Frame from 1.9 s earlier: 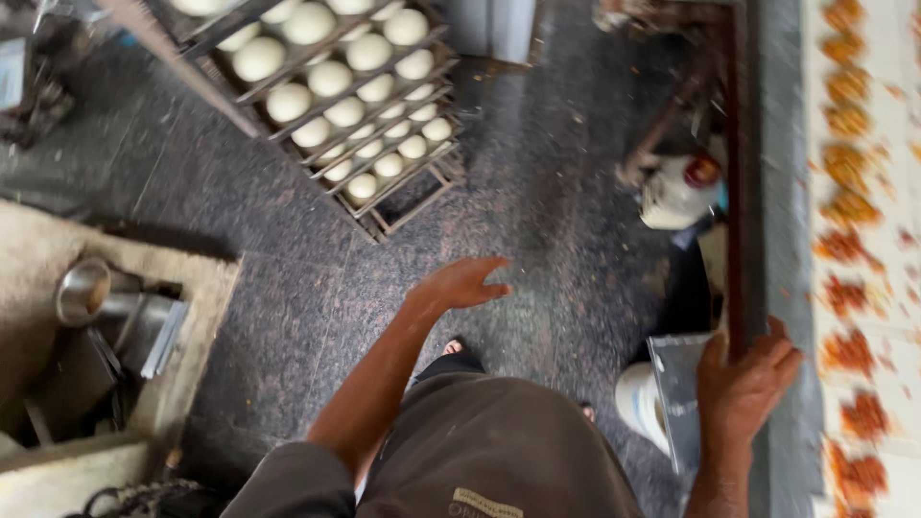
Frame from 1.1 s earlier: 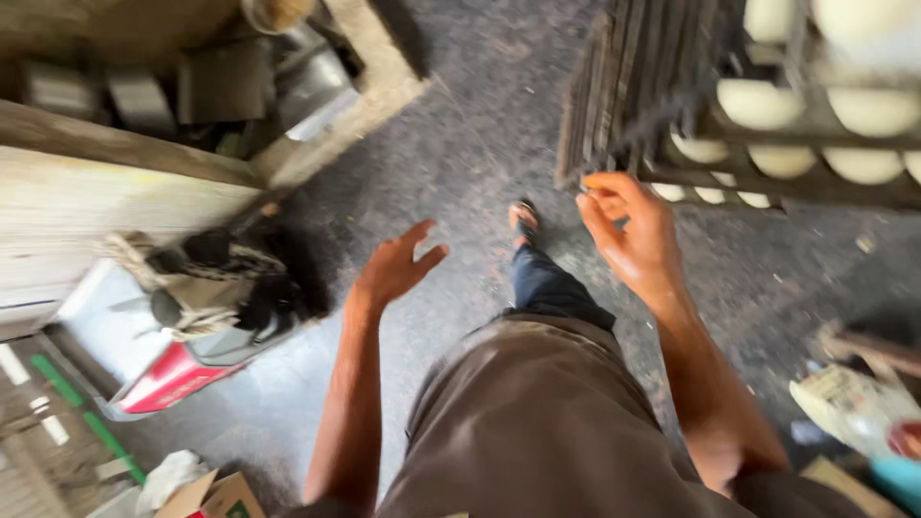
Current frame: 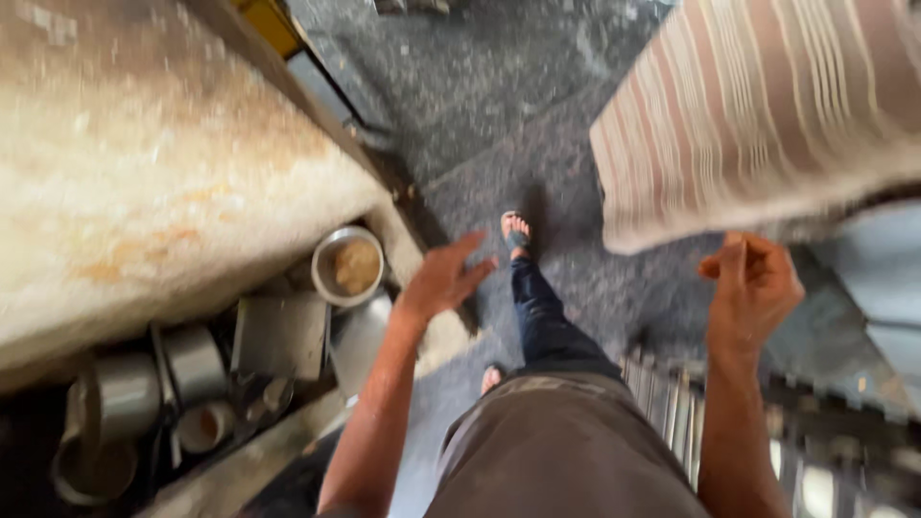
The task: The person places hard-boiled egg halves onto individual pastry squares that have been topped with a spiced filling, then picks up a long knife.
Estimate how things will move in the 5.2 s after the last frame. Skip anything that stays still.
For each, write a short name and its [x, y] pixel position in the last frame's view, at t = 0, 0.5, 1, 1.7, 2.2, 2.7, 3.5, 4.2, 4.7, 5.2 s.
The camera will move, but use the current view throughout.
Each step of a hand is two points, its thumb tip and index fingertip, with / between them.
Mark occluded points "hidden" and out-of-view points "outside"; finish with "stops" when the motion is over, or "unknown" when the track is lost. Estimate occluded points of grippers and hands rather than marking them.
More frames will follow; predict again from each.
left hand: [493, 264]/[479, 232] outside outside outside outside outside outside outside outside outside
right hand: [730, 235]/[725, 238] outside outside outside outside outside outside outside outside outside

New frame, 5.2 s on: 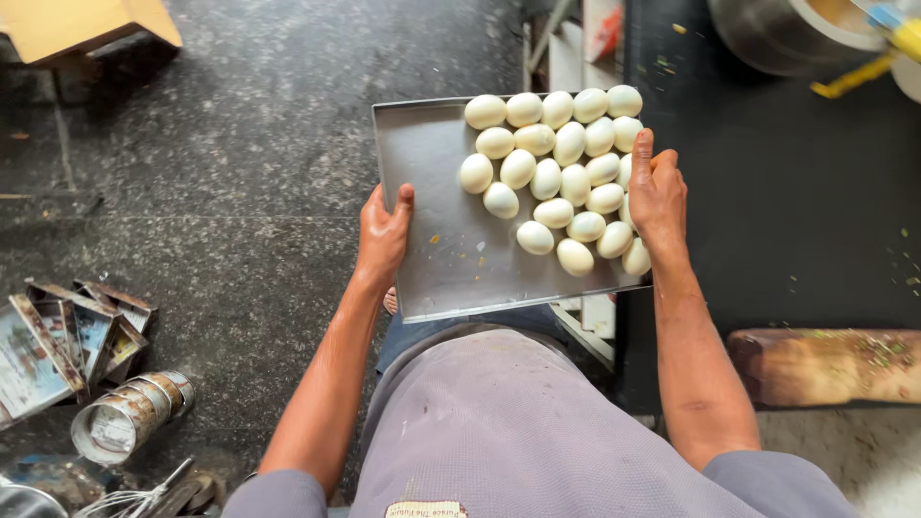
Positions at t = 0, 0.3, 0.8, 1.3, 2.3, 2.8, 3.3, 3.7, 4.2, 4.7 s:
metal tray of boiled eggs: [515, 204] [385, 208] [171, 241] [1, 288] [105, 371] [2, 326] outside outside outside outside
left hand: [407, 189]/[415, 187] [179, 266]/[213, 252] outside outside outside outside outside outside outside outside
right hand: [644, 136]/[644, 178] [459, 103]/[448, 136] outside/[41, 136] outside outside outside outside outside outside outside

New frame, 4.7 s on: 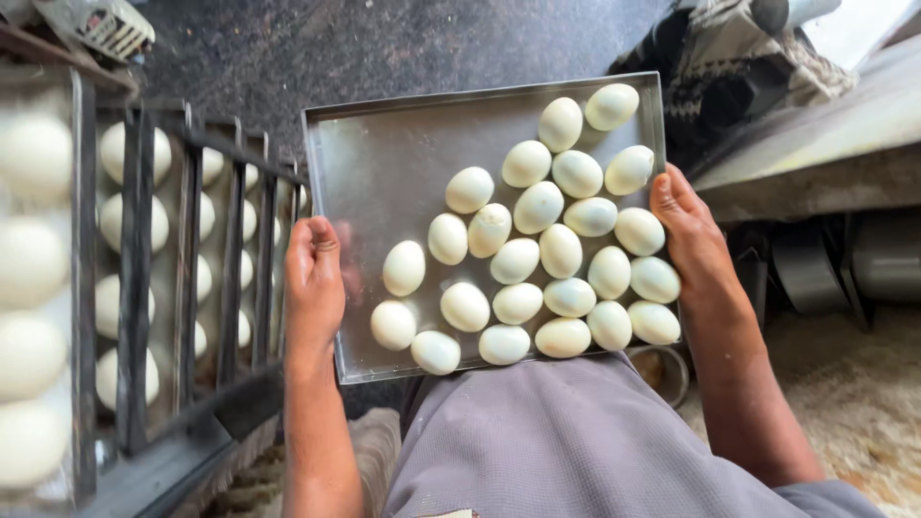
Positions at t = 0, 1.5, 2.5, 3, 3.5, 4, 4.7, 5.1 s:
metal tray of boiled eggs: [489, 230] outside outside outside outside outside outside outside
left hand: [325, 224]/[341, 239] outside outside outside outside outside outside outside
right hand: [659, 174]/[629, 159] outside outside outside outside outside outside outside

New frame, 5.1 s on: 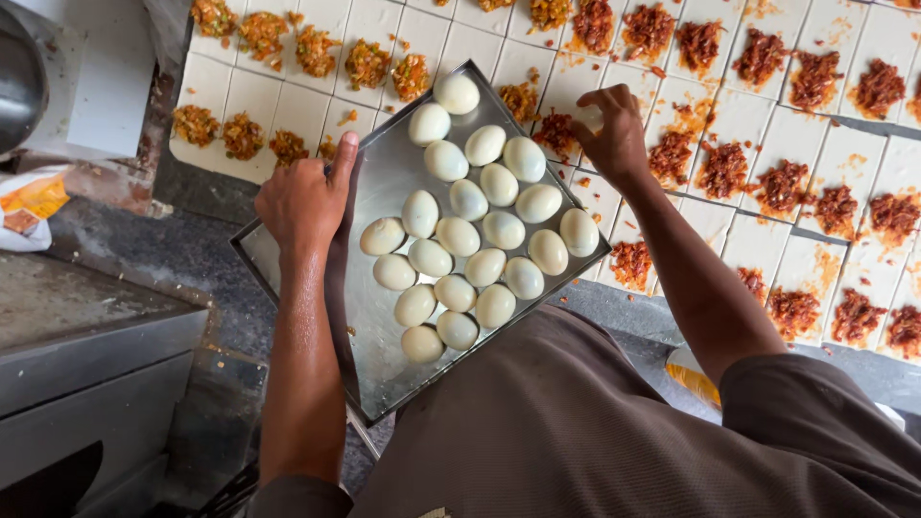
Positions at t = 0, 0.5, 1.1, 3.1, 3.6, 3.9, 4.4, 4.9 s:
metal tray of boiled eggs: [420, 245] [433, 237] [426, 246] [497, 207] [496, 237] [481, 255] [492, 251] [525, 264]
peeled boiled egg: hidden [549, 162] [646, 2] hidden hidden hidden hidden hidden
left hand: [355, 140]/[328, 186] [380, 123]/[347, 167] [382, 137]/[343, 176] [459, 103]/[421, 146] [498, 98]/[449, 134] [485, 130]/[441, 160] [484, 132]/[436, 163] [493, 158]/[451, 197]
right hand: [576, 127]/[585, 106] [531, 185]/[518, 142] [624, 26]/outside outside [611, 162]/[616, 103] [602, 197]/[591, 156] [696, 157]/[716, 132] [728, 39]/outside

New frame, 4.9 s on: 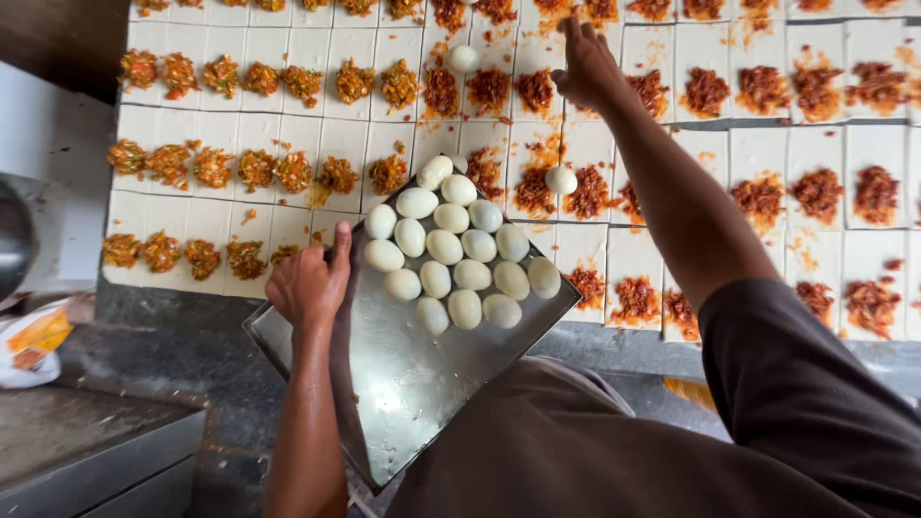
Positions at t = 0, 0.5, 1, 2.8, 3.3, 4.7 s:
metal tray of boiled eggs: [410, 317] [413, 303] [413, 294] [452, 327] [474, 290] [572, 303]
left hand: [347, 230]/[331, 269] [359, 219]/[334, 258] [375, 198]/[349, 222] [343, 275]/[355, 321] [421, 185]/[408, 225] [510, 211]/[492, 251]
right hand: [556, 79]/[560, 28] [512, 165]/[500, 127] [475, 236]/[450, 216] unknown

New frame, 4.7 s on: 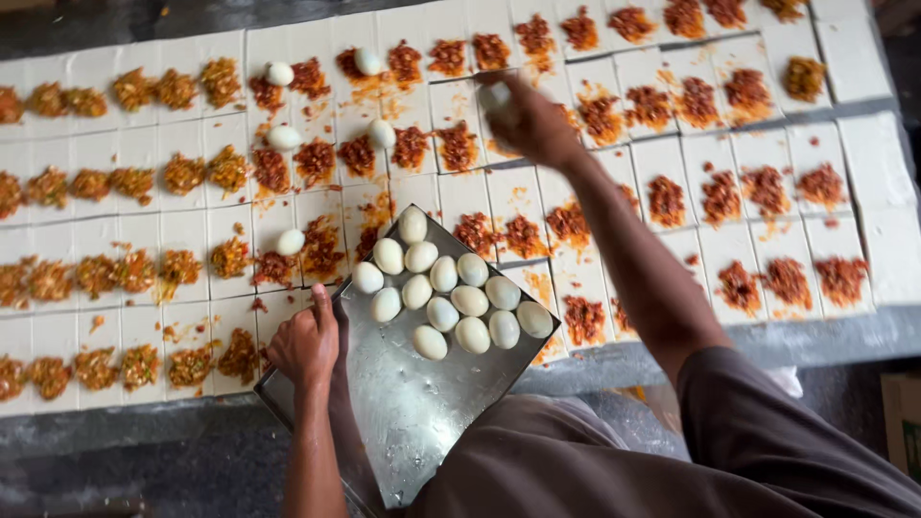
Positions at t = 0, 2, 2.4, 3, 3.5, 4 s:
metal tray of boiled eggs: [407, 360] [380, 375] [380, 369] [348, 386] [338, 406] [352, 412]
peeled boiled egg: [497, 99] hidden [471, 119] [471, 119] [471, 119] hidden
peeled boiled egg: hidden hidden hidden hidden [430, 215] [492, 229]
left hand: [320, 287]/[324, 323] [274, 318]/[278, 360] [293, 290]/[292, 326] [259, 316]/[263, 343] [243, 344]/[250, 371] [263, 346]/[263, 374]
right hand: [484, 127]/[476, 89] [435, 85]/[439, 56] [402, 255]/[371, 215] [387, 288]/[360, 258] [422, 226]/[420, 196] [495, 235]/[493, 208]

